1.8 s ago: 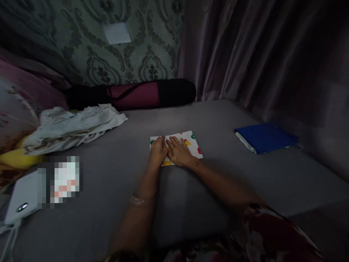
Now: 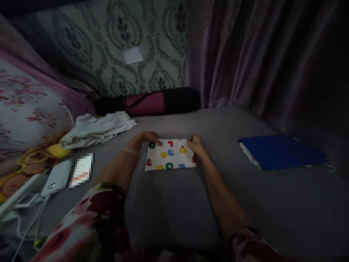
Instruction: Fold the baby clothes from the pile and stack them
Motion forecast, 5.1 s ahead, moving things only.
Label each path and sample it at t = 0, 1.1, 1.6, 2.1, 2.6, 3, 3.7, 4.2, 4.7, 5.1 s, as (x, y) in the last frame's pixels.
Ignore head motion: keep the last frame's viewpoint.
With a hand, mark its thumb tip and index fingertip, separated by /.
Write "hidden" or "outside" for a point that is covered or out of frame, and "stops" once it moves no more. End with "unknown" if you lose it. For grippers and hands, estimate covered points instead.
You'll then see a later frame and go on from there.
white cloth with colorful letter print: (170, 154) (168, 148) (168, 140) (168, 144) stops
right hand: (188, 138)/(190, 134) (189, 139)/(187, 137) (189, 142)/(180, 141) (185, 145)/(180, 145) (170, 140)/(171, 134) (169, 141)/(171, 135) (159, 141)/(163, 135) (150, 141)/(154, 135) (146, 145)/(148, 137) (166, 140)/(167, 133)

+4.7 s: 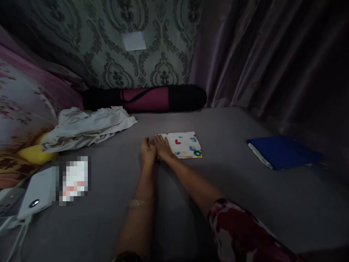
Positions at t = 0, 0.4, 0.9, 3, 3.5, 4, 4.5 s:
white cloth with colorful letter print: (179, 145) (179, 145) (179, 145) (211, 148) (289, 150) (306, 150) (287, 151)
left hand: (149, 143)/(149, 137) (167, 142)/(166, 136) (168, 145)/(164, 139) (192, 141)/(192, 135) (259, 144)/(256, 134) (275, 153)/(269, 139) unknown
right hand: (153, 146)/(154, 137) (176, 140)/(176, 133) (180, 139)/(180, 133) (225, 147)/(221, 146) (303, 149)/(296, 144) (317, 148)/(308, 139) (310, 150)/(307, 143)

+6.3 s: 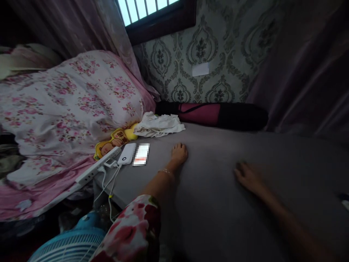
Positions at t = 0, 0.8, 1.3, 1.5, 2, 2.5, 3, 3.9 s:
white long-sleeved baby shirt with bear print: (165, 123) (165, 123) (165, 123) (163, 124) (175, 126) (193, 136) (212, 147) (223, 174)
left hand: (186, 149)/(185, 148) (152, 130)/(151, 130) (156, 121)/(152, 124) (160, 117)/(158, 119) (185, 110)/(180, 113) (216, 125)/(214, 116) (219, 129)/(219, 123) (255, 158)/(259, 153)

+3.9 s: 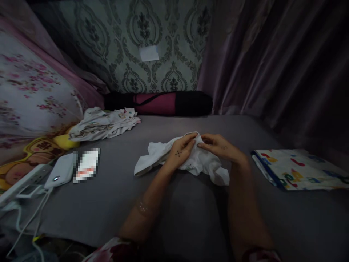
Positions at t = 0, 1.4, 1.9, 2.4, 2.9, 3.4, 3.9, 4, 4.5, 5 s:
white long-sleeved baby shirt with bear print: (188, 156) (182, 152) (181, 139) (176, 112) (180, 123) (184, 119) (185, 122) (184, 122) (184, 133) (179, 177)
left hand: (197, 141)/(201, 136) (163, 137)/(165, 138) (148, 121)/(148, 122) (138, 95)/(139, 97) (150, 93)/(149, 97) (156, 96)/(155, 100) (157, 92)/(159, 96) (157, 92)/(159, 95) (105, 86)/(115, 78) (159, 142)/(155, 146)
right hand: (198, 145)/(194, 143) (197, 144)/(197, 144) (214, 133)/(212, 133) (217, 96)/(218, 97) (212, 94)/(213, 96) (212, 97)/(213, 100) (217, 92)/(213, 95) (220, 91)/(215, 93) (259, 91)/(245, 89) (200, 143)/(200, 146)

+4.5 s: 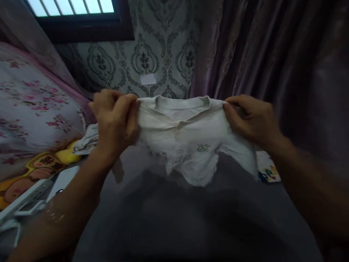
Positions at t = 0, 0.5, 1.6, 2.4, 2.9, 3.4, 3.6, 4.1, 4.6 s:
white long-sleeved baby shirt with bear print: (183, 138) (179, 182) (176, 167) (175, 165) (176, 164) (174, 161) stops
left hand: (138, 105)/(141, 101) (160, 150)/(157, 154) (161, 141)/(160, 142) (166, 139)/(165, 140) (170, 140)/(170, 138) (191, 145)/(193, 144) stops
right hand: (225, 107)/(219, 106) (195, 148)/(196, 151) (190, 141)/(190, 141) (184, 138)/(184, 139) (195, 138)/(194, 138) (212, 160)/(209, 156) (217, 153)/(210, 148) (231, 155)/(225, 152) (227, 155)/(228, 160)

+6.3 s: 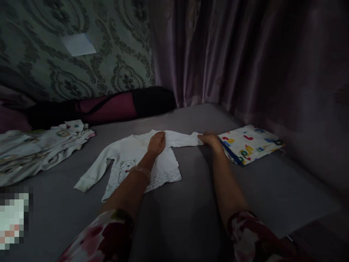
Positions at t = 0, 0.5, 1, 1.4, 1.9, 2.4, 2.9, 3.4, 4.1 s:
left hand: (164, 138)/(166, 133) (166, 137)/(166, 133) (165, 138)/(166, 133) (166, 137)/(166, 132) (170, 138)/(165, 132) (170, 137)/(165, 131) (159, 139)/(155, 131) (85, 170)/(82, 170) (62, 165)/(65, 165)

